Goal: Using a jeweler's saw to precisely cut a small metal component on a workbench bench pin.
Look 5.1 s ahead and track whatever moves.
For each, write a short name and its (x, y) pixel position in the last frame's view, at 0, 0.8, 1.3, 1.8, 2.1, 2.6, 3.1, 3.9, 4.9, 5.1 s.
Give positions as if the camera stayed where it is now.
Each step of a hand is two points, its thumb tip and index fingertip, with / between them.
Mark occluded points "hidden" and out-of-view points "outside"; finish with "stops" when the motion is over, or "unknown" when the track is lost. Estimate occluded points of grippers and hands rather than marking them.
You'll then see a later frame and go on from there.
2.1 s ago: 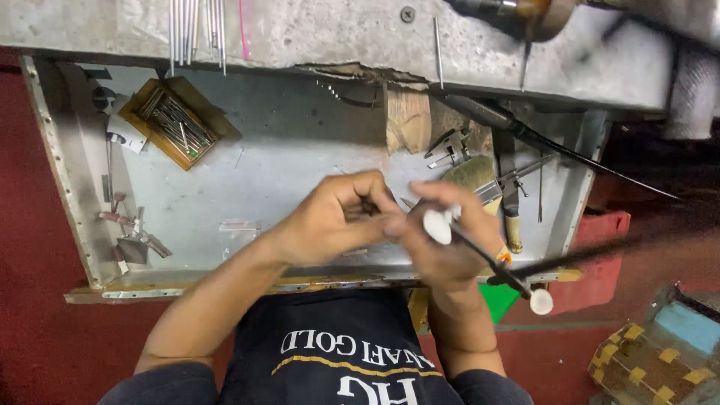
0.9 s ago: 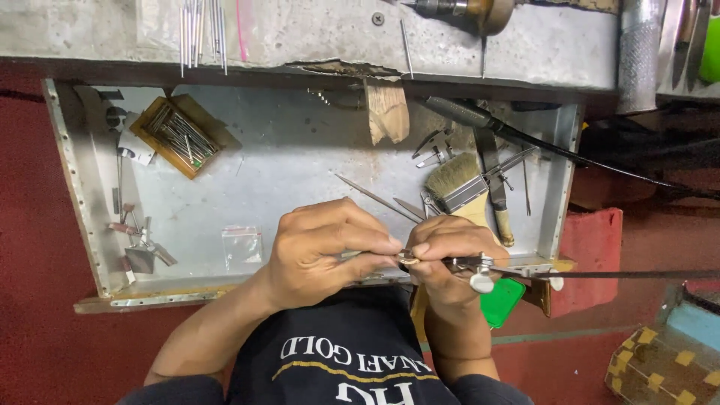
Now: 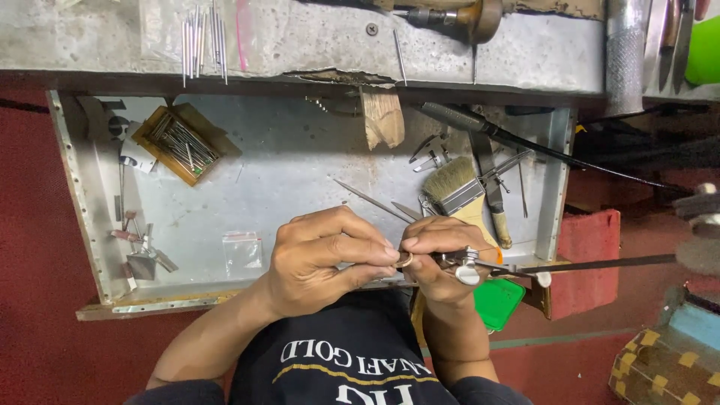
jeweler's saw: (551, 268) (544, 296) (545, 274) (612, 377) (586, 346) (552, 306) (526, 276) (413, 259) (446, 139) (453, 135)
small gold ring: (403, 260) (393, 250) (394, 251) (390, 244) (391, 243) (390, 240) (379, 242) (355, 257) (376, 161) (376, 157)
left hand: (394, 266)/(397, 257) (382, 246)/(397, 235) (401, 263)/(390, 254) (398, 262)/(362, 241) (398, 262)/(359, 239) (397, 259)/(357, 236) (389, 260)/(356, 241) (363, 260)/(344, 248) (373, 160)/(367, 151) (375, 158)/(369, 151)
right hand: (410, 254)/(408, 243) (400, 259)/(403, 255) (403, 252)/(404, 242) (568, 343)/(570, 368) (576, 338)/(582, 363) (585, 338)/(599, 364) (432, 267)/(427, 280) (389, 284)/(379, 285) (393, 201)/(397, 171) (396, 201)/(398, 177)

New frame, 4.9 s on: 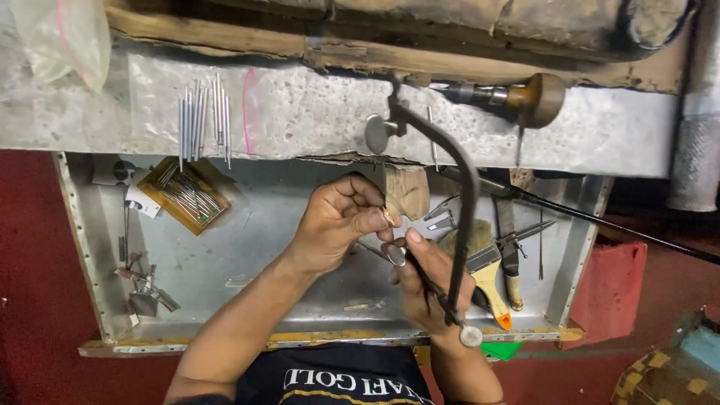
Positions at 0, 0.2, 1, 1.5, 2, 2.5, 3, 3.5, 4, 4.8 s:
jeweler's saw: (467, 202) (475, 197) (459, 190) (463, 204) (467, 216) (478, 213) (483, 207) (491, 201) (486, 213) (489, 197)

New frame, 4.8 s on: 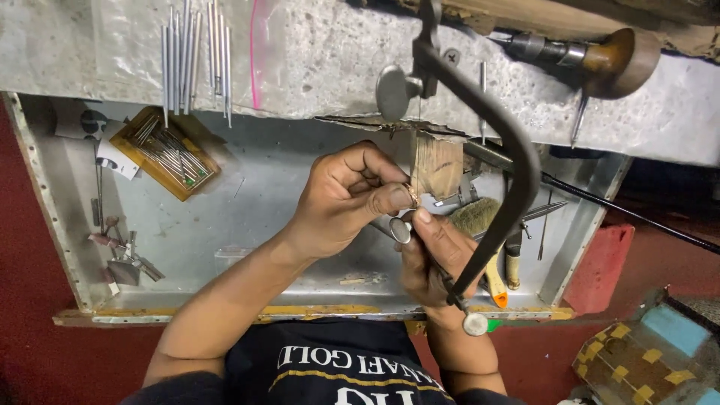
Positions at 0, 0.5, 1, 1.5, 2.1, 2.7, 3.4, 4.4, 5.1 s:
jeweler's saw: (524, 180) (505, 190) (494, 201) (488, 211) (483, 212) (480, 214) (474, 214) (470, 189) (470, 202)
right hand: (410, 239)/(414, 215) (412, 240)/(416, 215) (415, 245)/(417, 220) (415, 249)/(419, 225) (413, 248)/(417, 228) (410, 250)/(416, 231) (409, 248)/(413, 230) (398, 249)/(414, 228) (408, 253)/(412, 233)

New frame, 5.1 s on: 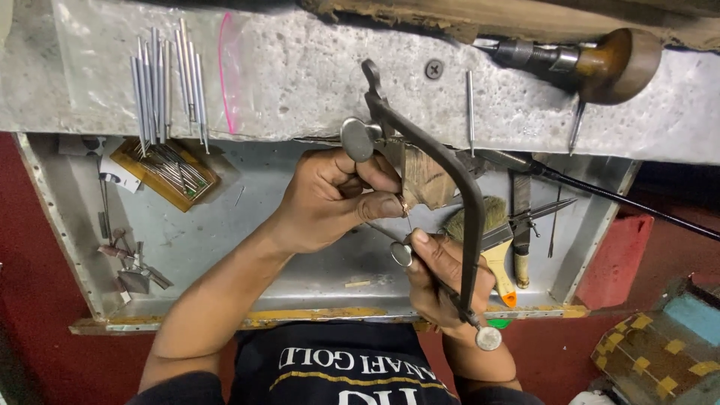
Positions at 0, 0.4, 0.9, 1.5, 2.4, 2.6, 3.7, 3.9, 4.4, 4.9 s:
jeweler's saw: (472, 202) (471, 203) (464, 192) (464, 200) (611, 305) (643, 271) (501, 181) (490, 170) (492, 161) (486, 168)
small gold ring: (403, 205) (403, 205) (401, 203) (403, 206) (398, 271) (403, 263) (405, 212) stops
left hand: (397, 206)/(391, 193) (395, 207)/(391, 194) (393, 204)/(389, 194) (395, 204)/(390, 190) (395, 255)/(402, 249) (402, 264)/(409, 243) (397, 204)/(400, 201) stops
right hand: (410, 257)/(414, 236) (417, 256)/(418, 235) (409, 253)/(418, 228) (415, 253)/(420, 233) (413, 277)/(415, 266) (411, 267)/(411, 262) (417, 257)/(416, 229) (412, 254)/(409, 226) (408, 252)/(410, 219) (412, 253)/(409, 228)

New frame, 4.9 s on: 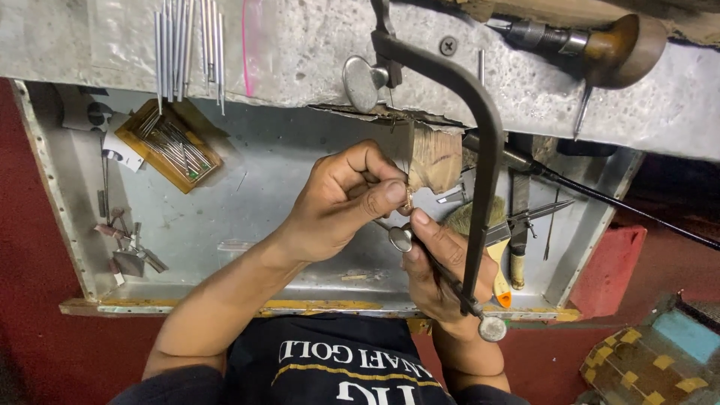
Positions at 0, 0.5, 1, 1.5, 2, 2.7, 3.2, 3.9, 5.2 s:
jeweler's saw: (488, 158) (483, 174) (478, 204) (484, 189) (478, 190) (480, 208) (476, 206) (479, 202) (474, 198)
right hand: (411, 240)/(410, 215) (416, 242)/(412, 219) (411, 252)/(412, 233) (409, 244)/(413, 223) (410, 241)/(411, 220) (412, 248)/(411, 233) (410, 249)/(412, 230) (411, 243)/(413, 221) (405, 249)/(406, 227)

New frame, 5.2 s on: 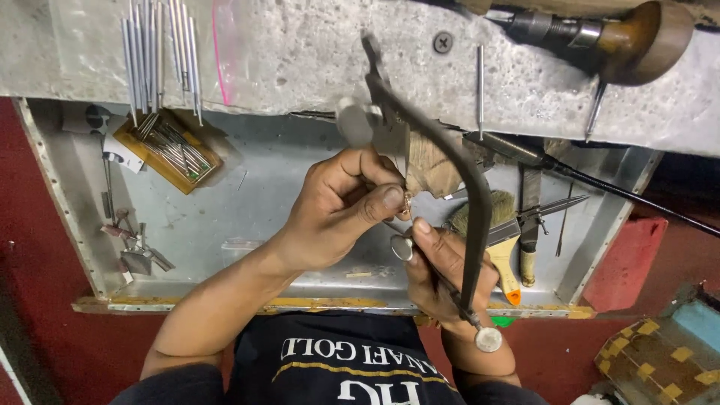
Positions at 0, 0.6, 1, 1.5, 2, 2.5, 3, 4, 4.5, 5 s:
jeweler's saw: (479, 197) (470, 198) (479, 193) (590, 266) (571, 184) (499, 182) (481, 171) (441, 214) (521, 206) (634, 368)
small gold ring: (405, 205) (404, 206) (405, 204) (404, 192) (404, 201) (406, 202) (406, 203) (404, 205) (404, 204) (402, 257)
left hand: (399, 195)/(402, 197) (396, 193)/(397, 196) (397, 195)/(397, 197) (395, 188)/(395, 192) (395, 191)/(399, 200) (398, 192)/(401, 199) (401, 195)/(405, 197) (397, 194)/(400, 199) (395, 193)/(398, 196) (395, 249)/(407, 241)
right hand: (408, 250)/(408, 228) (410, 250)/(410, 227) (419, 259)/(416, 231) (420, 210)/(468, 182) (433, 243)/(447, 215) (413, 241)/(417, 213) (414, 239)/(414, 212) (412, 246)/(406, 225) (418, 264)/(421, 233) (407, 277)/(426, 265)

